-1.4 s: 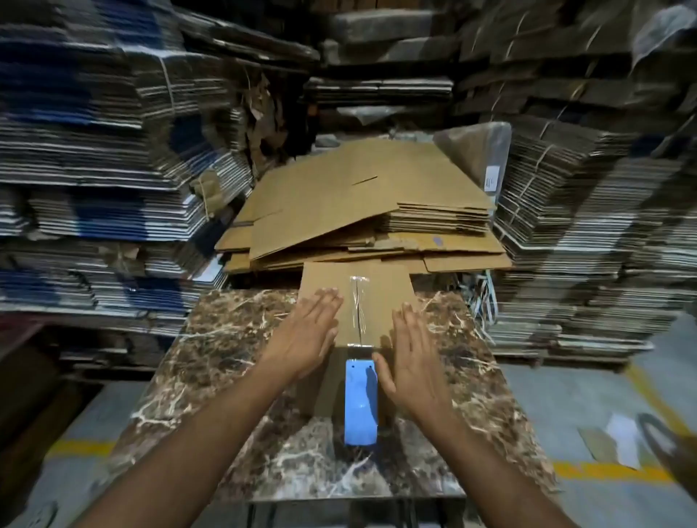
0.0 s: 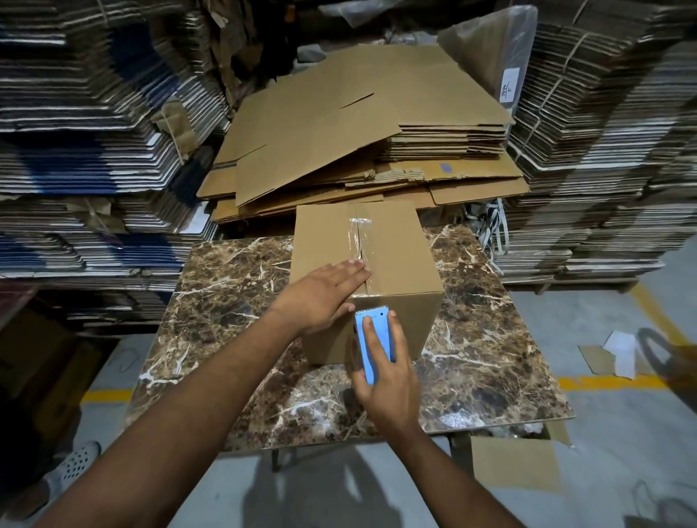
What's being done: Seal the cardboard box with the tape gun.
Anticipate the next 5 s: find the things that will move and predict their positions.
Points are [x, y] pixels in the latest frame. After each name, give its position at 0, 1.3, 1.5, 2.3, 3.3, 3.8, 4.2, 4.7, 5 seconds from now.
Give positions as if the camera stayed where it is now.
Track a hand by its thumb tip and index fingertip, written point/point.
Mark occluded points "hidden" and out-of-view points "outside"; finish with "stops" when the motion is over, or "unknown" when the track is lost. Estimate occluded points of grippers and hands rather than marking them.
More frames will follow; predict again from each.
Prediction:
blue tape gun with clear tape roll: [374, 346] [376, 363] [375, 363] [374, 355] [392, 378] [398, 383] [407, 378] [382, 375] [386, 373]
left hand: [354, 301]/[368, 266] [357, 299]/[371, 265] [378, 302]/[372, 267] [376, 307]/[366, 271] [382, 314]/[366, 267] [373, 325]/[365, 265] [368, 319]/[353, 270] [387, 380]/[380, 345] [383, 375]/[379, 329]
right hand: [360, 372]/[364, 317] [366, 386]/[370, 335] [366, 386]/[370, 336] [365, 376]/[372, 326] [385, 390]/[393, 354] [391, 392]/[399, 354] [402, 390]/[409, 343] [373, 395]/[394, 344] [359, 394]/[408, 324]

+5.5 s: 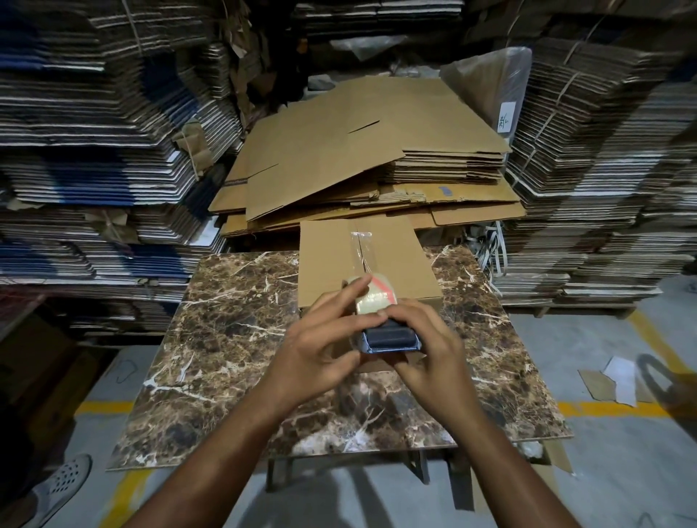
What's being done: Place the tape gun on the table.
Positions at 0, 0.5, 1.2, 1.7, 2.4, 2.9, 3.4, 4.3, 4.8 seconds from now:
blue tape gun with clear tape roll: [383, 318] [367, 247] [358, 264] [358, 265] [355, 268] [356, 267] stops
left hand: [359, 347]/[377, 300] [366, 290]/[347, 251] [353, 311]/[340, 274] [348, 298]/[351, 289] [352, 305]/[354, 302] [365, 315]/[366, 310] [361, 304]/[361, 296] [355, 301]/[349, 290] [357, 308]/[353, 294]
right hand: [386, 351]/[381, 310] [375, 276]/[370, 249] [388, 300]/[379, 276] [370, 302]/[370, 291] [366, 303]/[368, 305] [374, 313]/[376, 310] [383, 298]/[379, 291] [382, 302]/[380, 298] [383, 304]/[381, 302]

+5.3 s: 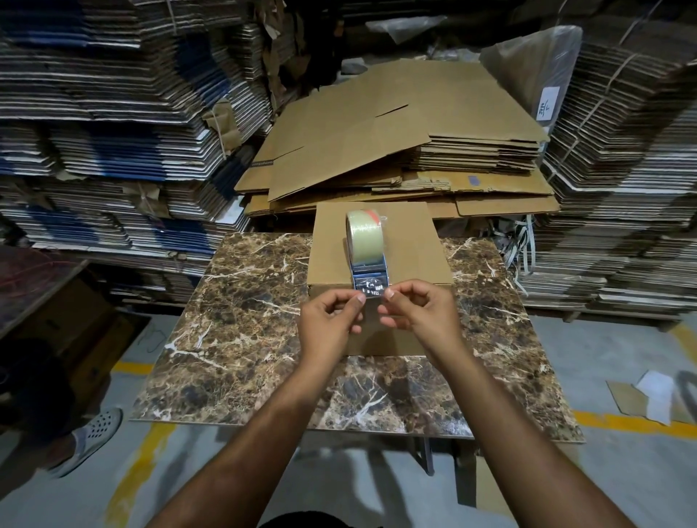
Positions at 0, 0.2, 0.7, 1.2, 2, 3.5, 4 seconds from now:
blue tape gun with clear tape roll: [367, 253] [367, 254] [368, 256] [367, 257] [367, 256] [251, 305] [243, 312]
left hand: [360, 297]/[362, 295] [362, 301]/[362, 300] [368, 304]/[364, 301] [376, 303]/[349, 295] [356, 312]/[349, 298] [235, 326]/[238, 311] [230, 326]/[236, 319]
right hand: [388, 293]/[388, 294] [385, 296]/[387, 297] [384, 302]/[394, 296] [385, 302]/[404, 293] [393, 311]/[397, 291] [265, 323]/[266, 283] [250, 330]/[251, 303]

